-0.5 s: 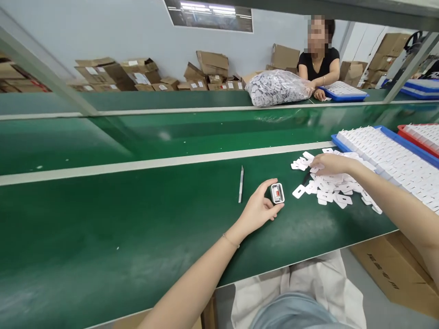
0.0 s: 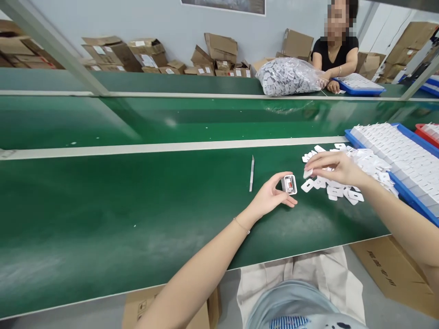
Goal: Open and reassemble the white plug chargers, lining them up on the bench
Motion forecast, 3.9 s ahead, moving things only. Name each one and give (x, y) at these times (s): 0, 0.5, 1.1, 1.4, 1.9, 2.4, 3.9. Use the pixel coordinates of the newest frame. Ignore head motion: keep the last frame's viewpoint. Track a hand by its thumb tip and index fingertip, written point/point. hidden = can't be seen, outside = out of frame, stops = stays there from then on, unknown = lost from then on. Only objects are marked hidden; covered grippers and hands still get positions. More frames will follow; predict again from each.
white slotted charger cover: (308, 173) (293, 183) (291, 184) (291, 185) (291, 184) (291, 183) (286, 186)
left hand: (293, 195)/(293, 175) (290, 194)/(293, 175) (300, 188)/(294, 175) (299, 189)/(292, 177) (300, 188)/(292, 178) (299, 186)/(291, 177) (293, 191)/(288, 179)
right hand: (313, 172)/(305, 172) (293, 182)/(289, 177) (292, 183)/(290, 178) (293, 182)/(292, 175) (290, 185)/(291, 176) (290, 184)/(292, 175) (290, 196)/(279, 186)

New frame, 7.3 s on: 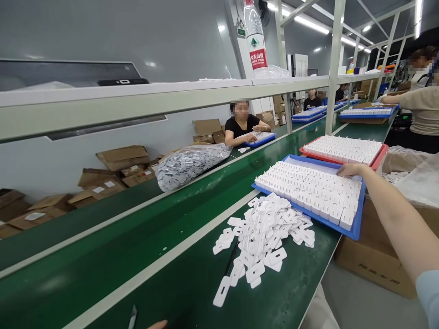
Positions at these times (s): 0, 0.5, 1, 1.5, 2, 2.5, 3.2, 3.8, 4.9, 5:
black tweezers: (231, 259) (231, 259) (231, 259) (231, 259) (230, 277) (217, 294) (188, 321) outside hidden hidden
silver utility knife: (132, 319) (132, 319) (132, 319) (132, 319) (132, 319) outside outside outside outside outside
right hand: (337, 176)/(338, 175) (352, 162)/(346, 174) (341, 154)/(335, 154) (237, 253)/(236, 261) (235, 257)/(225, 264) (225, 271)/(223, 276) (214, 281)/(217, 274) (218, 283)/(218, 279) (228, 270)/(221, 273) (229, 269)/(220, 274)

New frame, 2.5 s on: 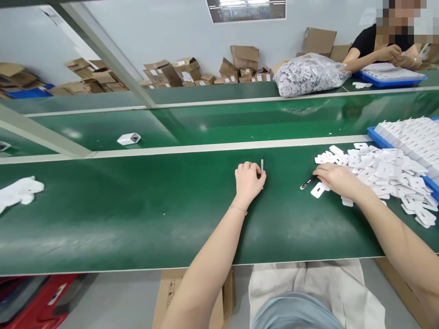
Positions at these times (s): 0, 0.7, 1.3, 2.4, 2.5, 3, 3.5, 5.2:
white plug charger: (129, 139) (129, 139) (129, 139) (129, 139) (129, 139) (129, 139) (129, 139) (235, 126)
black tweezers: (308, 183) (298, 181) (260, 160) hidden hidden (254, 164) (250, 160) (247, 172)
silver utility knife: (262, 170) (251, 167) (251, 167) (240, 160) (239, 161) hidden hidden (230, 174)
left hand: (262, 171)/(260, 174) (299, 196)/(305, 187) (275, 177)/(275, 172) (257, 173)/(254, 165) (258, 173)/(255, 165) (256, 173)/(252, 164) (250, 172)/(251, 163) (245, 128)/(241, 123)
right hand: (322, 175)/(315, 177) (315, 174)/(312, 173) (314, 178)/(309, 176) (322, 176)/(311, 174) (323, 176)/(311, 174) (323, 175)/(311, 174) (324, 175)/(312, 173) (331, 177)/(303, 162)

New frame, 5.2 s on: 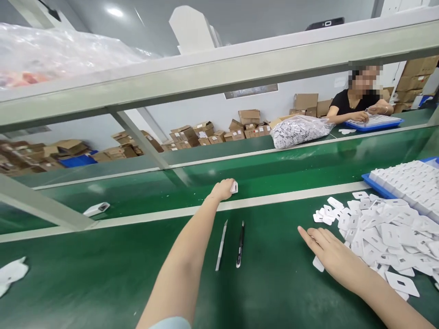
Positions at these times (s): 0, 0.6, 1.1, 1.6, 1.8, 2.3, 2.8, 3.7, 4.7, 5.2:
white plug charger: (233, 187) (267, 259) (252, 328) outside (237, 316) (242, 302) (258, 286) (260, 285) (262, 270) (265, 277)
white slotted charger cover: (319, 263) (299, 306) (297, 305) (295, 280) (297, 279) (274, 259) (273, 258) (274, 269) (280, 270) (286, 264)
left hand: (243, 188)/(239, 183) (280, 254)/(264, 241) (291, 287)/(270, 265) (284, 282)/(263, 264) (282, 275)/(260, 258) (280, 272)/(262, 252) (282, 272)/(276, 256) (283, 281)/(268, 276) (276, 276)/(269, 247) (281, 266)/(271, 243)
right hand: (336, 248)/(300, 229) (301, 300)/(297, 282) (303, 317)/(300, 306) (303, 281)/(294, 276) (296, 290)/(291, 267) (277, 270)/(270, 257) (281, 270)/(268, 263) (274, 280)/(266, 255) (283, 269)/(273, 261) (289, 250)/(281, 229)

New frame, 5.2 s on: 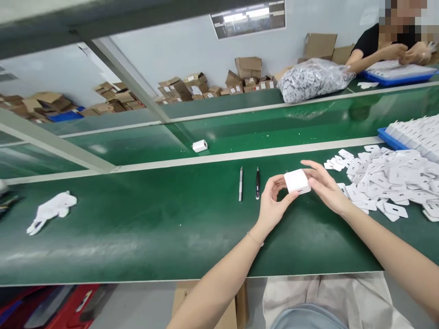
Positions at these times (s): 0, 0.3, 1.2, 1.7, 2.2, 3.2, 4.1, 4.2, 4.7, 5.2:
white plug charger: (297, 182) (316, 196) outside hidden hidden hidden hidden hidden hidden hidden
white plug charger: (200, 146) (200, 146) (200, 146) (200, 146) (200, 146) (259, 135) (313, 191) (310, 194) (299, 188) (299, 183)
white slotted charger cover: (301, 191) (310, 197) hidden hidden hidden hidden hidden hidden hidden hidden
white slotted charger cover: hidden hidden hidden hidden hidden hidden (326, 185) (310, 189) (304, 192) (303, 190)
left hand: (298, 191)/(287, 177) (303, 203)/(297, 182) unknown
right hand: (306, 179)/(298, 166) (328, 202)/(311, 189) outside unknown

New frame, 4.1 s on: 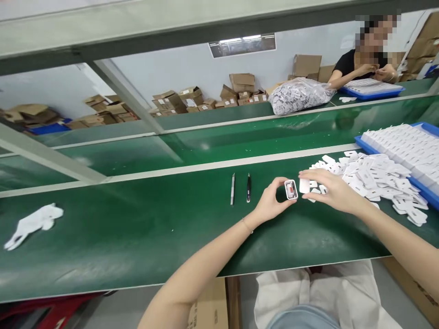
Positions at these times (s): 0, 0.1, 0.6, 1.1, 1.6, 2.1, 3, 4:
white plug charger: (291, 189) (290, 192) (292, 201) (294, 200) (295, 203) (293, 204) (291, 196) (297, 202)
white slotted charger cover: (305, 186) (292, 190) (288, 193) (288, 191) (288, 192) (288, 192) (287, 191) (281, 203)
left hand: (296, 200)/(290, 182) (295, 202)/(289, 185) (288, 204)/(289, 184) (292, 196)/(291, 183) (293, 195)/(293, 185) (291, 186)/(291, 185) (291, 199)/(293, 184) (288, 206)/(291, 194)
right hand: (305, 197)/(298, 179) (293, 200)/(286, 186) (290, 204)/(279, 190) (289, 201)/(281, 177) (288, 184)/(283, 184) (287, 181)/(283, 185) (290, 196)/(282, 182) (292, 202)/(286, 187)

